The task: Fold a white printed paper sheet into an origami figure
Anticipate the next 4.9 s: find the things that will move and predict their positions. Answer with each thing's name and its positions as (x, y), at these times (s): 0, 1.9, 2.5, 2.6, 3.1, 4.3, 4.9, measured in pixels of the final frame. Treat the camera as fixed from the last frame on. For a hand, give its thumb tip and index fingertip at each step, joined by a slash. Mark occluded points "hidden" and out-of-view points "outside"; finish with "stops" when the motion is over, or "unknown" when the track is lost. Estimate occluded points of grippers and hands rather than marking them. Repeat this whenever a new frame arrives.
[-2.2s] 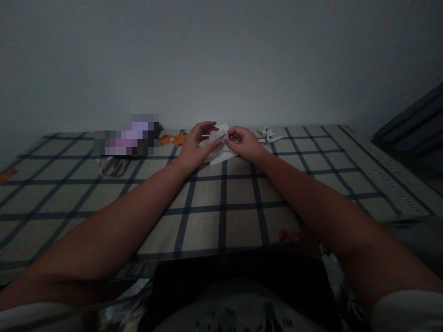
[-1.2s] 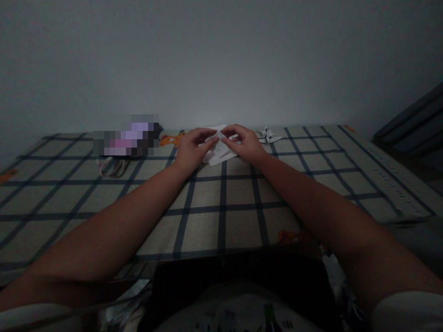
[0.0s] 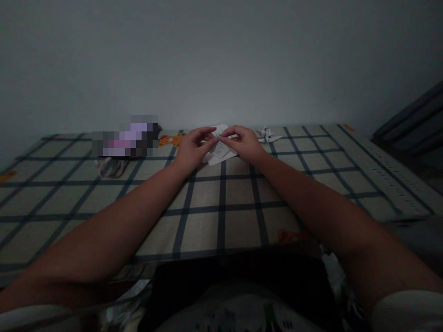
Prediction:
left hand: (218, 141)/(216, 133) (218, 138)/(216, 142) (219, 142)/(218, 140) (219, 142)/(218, 141) (220, 142)/(218, 144) (214, 135)/(213, 140) (219, 141)/(218, 144)

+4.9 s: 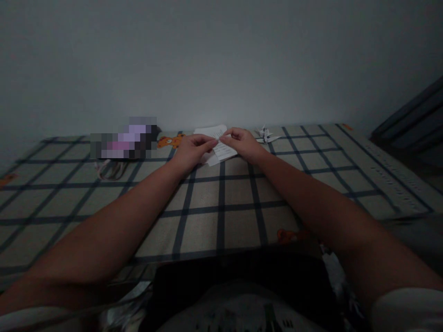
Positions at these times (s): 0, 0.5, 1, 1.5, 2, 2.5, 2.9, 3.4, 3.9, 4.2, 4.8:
folded white printed origami paper: (219, 146) (225, 143) (217, 142) (217, 142) (212, 141) (214, 144) (216, 139) (215, 141) (219, 149) (220, 148) (217, 145)
left hand: (218, 142)/(217, 145) (221, 146)/(220, 149) (211, 139)/(213, 141) (211, 137)/(212, 140) (204, 135)/(204, 143) (206, 135)/(204, 145) (216, 143)/(212, 148) (215, 147)/(214, 148) (219, 147)/(216, 151) (218, 151)/(217, 152) (216, 148)/(215, 133)
right hand: (221, 138)/(224, 141) (224, 133)/(229, 137) (224, 137)/(226, 138) (223, 136)/(225, 137) (220, 147)/(213, 133) (220, 137)/(220, 142) (223, 134)/(224, 140) (224, 146)/(217, 140) (222, 146)/(220, 145) (224, 140)/(224, 140) (221, 140)/(225, 140)

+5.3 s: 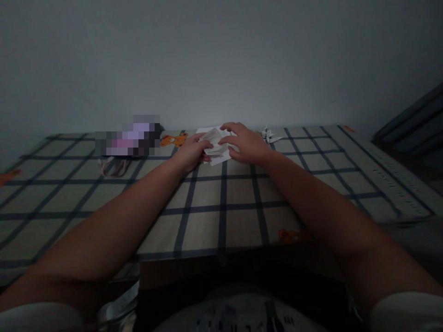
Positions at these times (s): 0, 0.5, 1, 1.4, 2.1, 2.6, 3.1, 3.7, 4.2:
left hand: (214, 147)/(217, 137) (217, 148)/(214, 130) (220, 150)/(217, 129) (223, 147)/(217, 127) (223, 149)/(219, 129) (224, 151)/(221, 131) stops
right hand: (230, 148)/(220, 145) (224, 149)/(221, 147) (223, 144)/(215, 134) (222, 141)/(219, 127) (222, 145)/(218, 136) (222, 146)/(217, 137) (223, 146)/(218, 137) (223, 142)/(220, 133) (224, 142)/(220, 133)

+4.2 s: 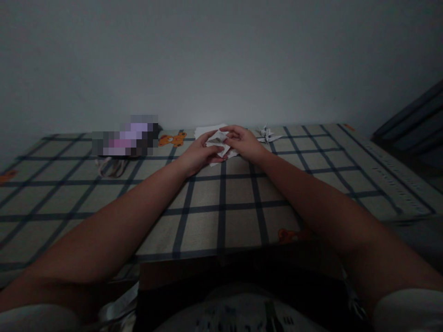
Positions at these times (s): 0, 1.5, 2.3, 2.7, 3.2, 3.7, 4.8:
folded white printed origami paper: (219, 143) (219, 148) (221, 148) (222, 149) (223, 152) (222, 153) (218, 148)
left hand: (224, 150)/(222, 132) (219, 138)/(219, 138) (217, 138)/(217, 143) (218, 138)/(217, 142) (219, 138)/(218, 142) (219, 138)/(217, 142) (213, 132)/(215, 132)
right hand: (222, 141)/(219, 132) (221, 143)/(217, 137) (221, 139)/(220, 142) (220, 140)/(220, 144) (220, 142)/(220, 144) (219, 143)/(220, 145) (221, 140)/(222, 142)

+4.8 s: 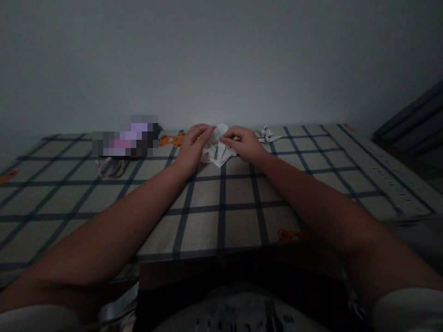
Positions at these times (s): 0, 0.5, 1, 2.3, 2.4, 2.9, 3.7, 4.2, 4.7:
folded white printed origami paper: (218, 148) (219, 147) (218, 141) (220, 144) (219, 145) (221, 143) (221, 135) (220, 143) (222, 138)
left hand: (213, 132)/(215, 132) (218, 143)/(219, 132) (217, 134)/(218, 139) (221, 141)/(220, 143) (222, 143)/(220, 145) (218, 137)/(218, 143) (215, 133)/(220, 134) (222, 140)/(219, 143) (214, 130)/(220, 136)

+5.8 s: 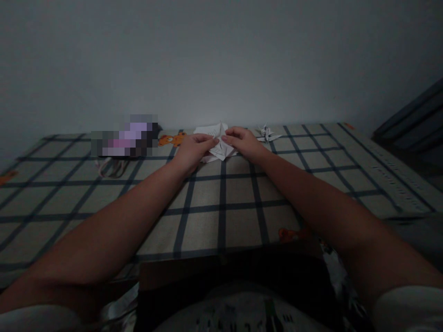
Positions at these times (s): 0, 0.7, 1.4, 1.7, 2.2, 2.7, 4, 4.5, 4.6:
left hand: (221, 140)/(218, 144) (224, 148)/(220, 149) (224, 148)/(221, 150) (224, 149)/(222, 149) (224, 145)/(223, 151) (223, 146)/(222, 153) (222, 141)/(218, 143) (224, 142)/(223, 145) (223, 142)/(222, 145)

